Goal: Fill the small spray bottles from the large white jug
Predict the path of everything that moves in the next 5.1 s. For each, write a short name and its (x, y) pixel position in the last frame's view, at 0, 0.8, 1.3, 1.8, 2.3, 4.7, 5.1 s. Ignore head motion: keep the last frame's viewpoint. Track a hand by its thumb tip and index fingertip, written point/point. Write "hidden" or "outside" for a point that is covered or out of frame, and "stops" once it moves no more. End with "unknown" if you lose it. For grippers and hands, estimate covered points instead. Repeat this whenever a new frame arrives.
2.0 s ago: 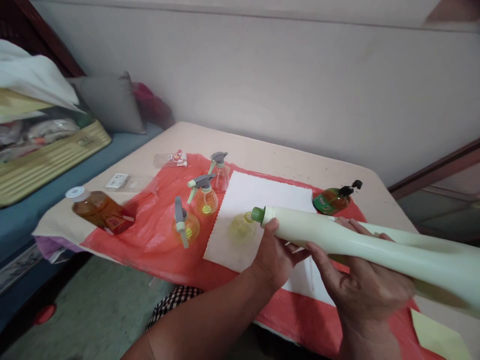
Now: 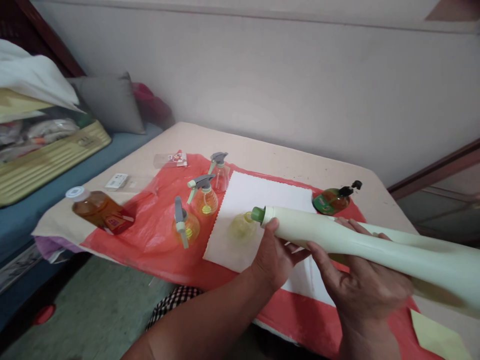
large white jug with green spout: (367, 250) (336, 221) (320, 206) (297, 210) (294, 204) (289, 204) (289, 204)
yellow translucent spray bottle: (242, 226) (242, 226) (242, 226) (242, 226) (242, 226) hidden (302, 265)
left hand: (277, 217)/(294, 216) (282, 207)/(288, 204) (293, 209)/(292, 199) (302, 238)/(279, 210) (297, 224)/(274, 189) unknown

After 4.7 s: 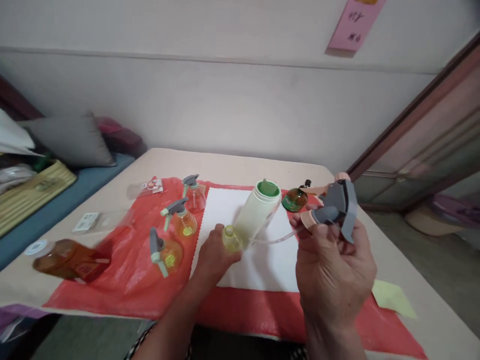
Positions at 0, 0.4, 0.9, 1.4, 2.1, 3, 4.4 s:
yellow translucent spray bottle: hidden (273, 264) (296, 255) (294, 250) (304, 255) (298, 251) (317, 259)
grey and peach trigger spray head: (334, 205) hidden (412, 217) (337, 224) (388, 231) (340, 229) (371, 229)
right hand: (317, 220)/(333, 205) (403, 240)/(424, 226) (359, 227)/(373, 211) (316, 238)/(314, 223) (342, 241)/(338, 227) (317, 241)/(310, 229) (342, 240)/(326, 235)

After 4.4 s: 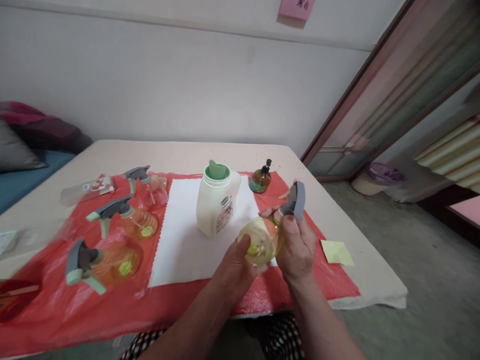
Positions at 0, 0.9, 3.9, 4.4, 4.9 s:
yellow translucent spray bottle: (259, 241) (264, 238) (276, 185) stops
grey and peach trigger spray head: (294, 203) (304, 199) (286, 167) stops
yellow translucent spray bottle: (120, 263) (120, 263) (120, 263) (104, 277) (210, 243)
grey and green trigger spray head: (79, 261) (79, 261) (79, 261) (80, 259) (237, 215)
left hand: (249, 231)/(258, 228) (281, 263)/(241, 223) unknown
right hand: (286, 216)/(273, 214) (305, 209)/(287, 207) (160, 295)/(142, 270) (86, 268)/(77, 255) (246, 213)/(247, 196)

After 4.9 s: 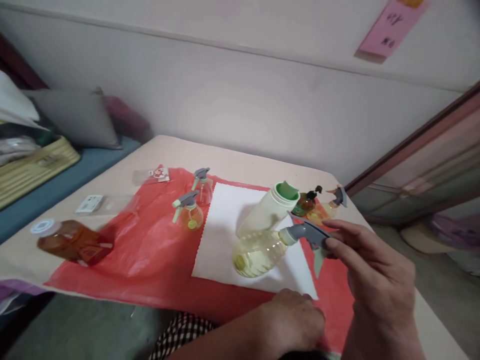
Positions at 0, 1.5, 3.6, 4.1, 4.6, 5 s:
large white jug with green spout: (269, 212) (269, 212) (269, 212) (277, 214) (276, 215) (289, 216)
yellow translucent spray bottle: (259, 253) (308, 263) (230, 216) stops
grey and green trigger spray head: (310, 237) (315, 216) hidden hidden hidden (312, 241)
left hand: (316, 335)/(319, 334) (324, 282)/(297, 240) (237, 224)/(224, 206) (271, 237)/(251, 213) (268, 237)/(253, 213) (277, 241)/(256, 214)
right hand: (324, 239)/(325, 222) (351, 227)/(344, 222) (286, 228)/(287, 218) unknown

